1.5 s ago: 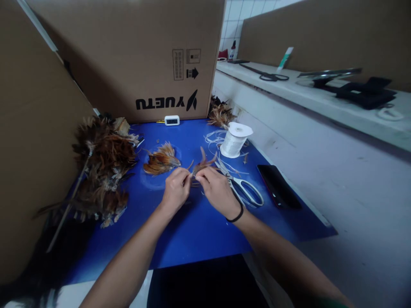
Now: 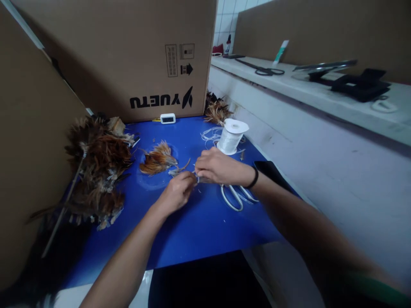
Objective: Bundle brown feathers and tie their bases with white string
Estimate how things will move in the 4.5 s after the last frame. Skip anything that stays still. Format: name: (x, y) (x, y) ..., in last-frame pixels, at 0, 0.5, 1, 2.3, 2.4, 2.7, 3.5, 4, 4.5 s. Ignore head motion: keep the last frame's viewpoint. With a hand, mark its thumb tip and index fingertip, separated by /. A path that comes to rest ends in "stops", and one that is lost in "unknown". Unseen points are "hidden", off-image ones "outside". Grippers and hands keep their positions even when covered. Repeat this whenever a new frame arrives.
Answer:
small bundle of brown feathers with white string: (197, 175) (194, 162) (196, 161) (200, 164) (199, 164) (195, 167) stops
left hand: (194, 183)/(200, 188) (188, 171)/(191, 176) (188, 172)/(190, 178) (192, 171)/(193, 178) (192, 172)/(191, 176) (196, 176)/(189, 177) (192, 175)/(189, 172) (192, 175)/(191, 172) (196, 178)/(194, 175)
right hand: (198, 174)/(201, 177) (194, 170)/(192, 172) (191, 172)/(191, 174) (198, 173)/(202, 172) (198, 174)/(201, 173) (196, 178)/(197, 177) (193, 176)/(196, 174) stops

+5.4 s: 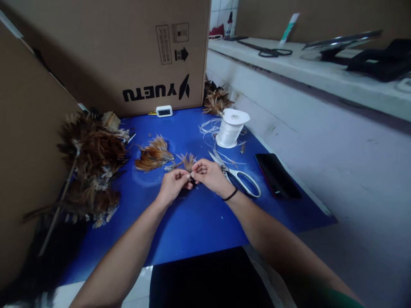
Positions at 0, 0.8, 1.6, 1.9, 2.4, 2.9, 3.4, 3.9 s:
right hand: (192, 175)/(194, 171) (193, 176)/(196, 169) (195, 175)/(194, 173) (196, 175)/(193, 175) (196, 174)/(192, 174) (197, 174)/(195, 168) (194, 175)/(192, 167) (194, 172)/(185, 172)

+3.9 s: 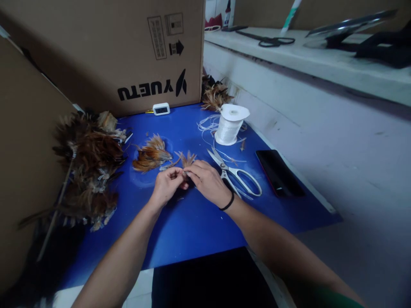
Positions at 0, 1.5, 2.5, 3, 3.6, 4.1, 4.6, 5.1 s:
small bundle of brown feathers with white string: (186, 163) (186, 166) (186, 167) (186, 168) stops
right hand: (191, 172)/(182, 172) (190, 171)/(187, 175) (188, 175)/(187, 176) (189, 175)/(187, 176) (190, 175)/(188, 177) (191, 178)/(189, 179) stops

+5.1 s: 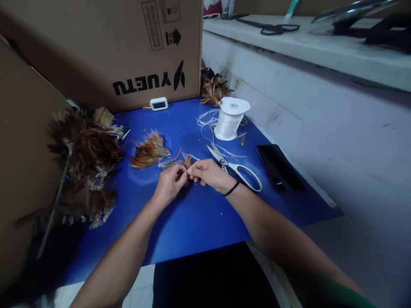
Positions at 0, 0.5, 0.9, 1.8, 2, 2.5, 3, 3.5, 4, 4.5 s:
small bundle of brown feathers with white string: (187, 166) (186, 168) (187, 169) (189, 175) (189, 174) (187, 173) (187, 172) (186, 170) (185, 166) (185, 163)

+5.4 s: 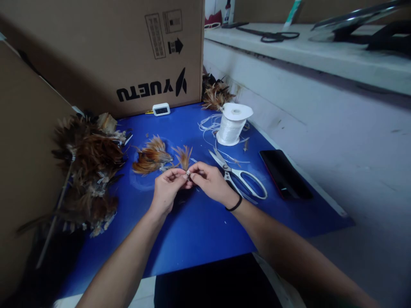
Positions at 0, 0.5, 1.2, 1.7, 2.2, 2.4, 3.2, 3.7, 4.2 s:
small bundle of brown feathers with white string: (184, 162) (184, 162) (186, 164) (186, 164) (186, 165) (187, 166) (190, 168) (189, 171) (187, 172)
left hand: (189, 176)/(185, 173) (188, 175)/(184, 173) (189, 176)/(185, 170) (189, 176)/(186, 172) (190, 176)/(188, 175) (190, 176)/(188, 175) (196, 179)/(192, 182) (197, 181)/(194, 185) (196, 182)/(193, 186)
right hand: (190, 175)/(188, 175) (189, 173)/(189, 177) (191, 174)/(191, 170) (191, 174)/(188, 173) (191, 175)/(187, 174) (192, 174)/(188, 175) (191, 173)/(197, 182) (190, 175)/(197, 184) (189, 179)/(194, 185)

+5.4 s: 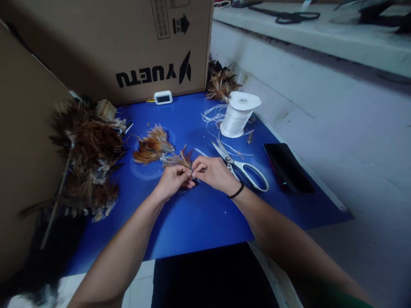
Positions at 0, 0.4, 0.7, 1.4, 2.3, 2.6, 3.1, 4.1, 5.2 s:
left hand: (197, 171)/(193, 176) (196, 172)/(192, 175) (195, 173)/(192, 175) (194, 171)/(190, 172) (188, 167)/(186, 167) (191, 168)/(188, 169) (188, 166)/(186, 166) (190, 165)/(187, 166) (186, 162)/(183, 161)
right hand: (196, 174)/(193, 171) (195, 173)/(194, 167) (194, 171)/(190, 167) (196, 169)/(193, 162) (193, 165)/(193, 167) (191, 164)/(196, 166) (191, 165)/(194, 166) (193, 164)/(192, 169) (191, 165)/(195, 163)

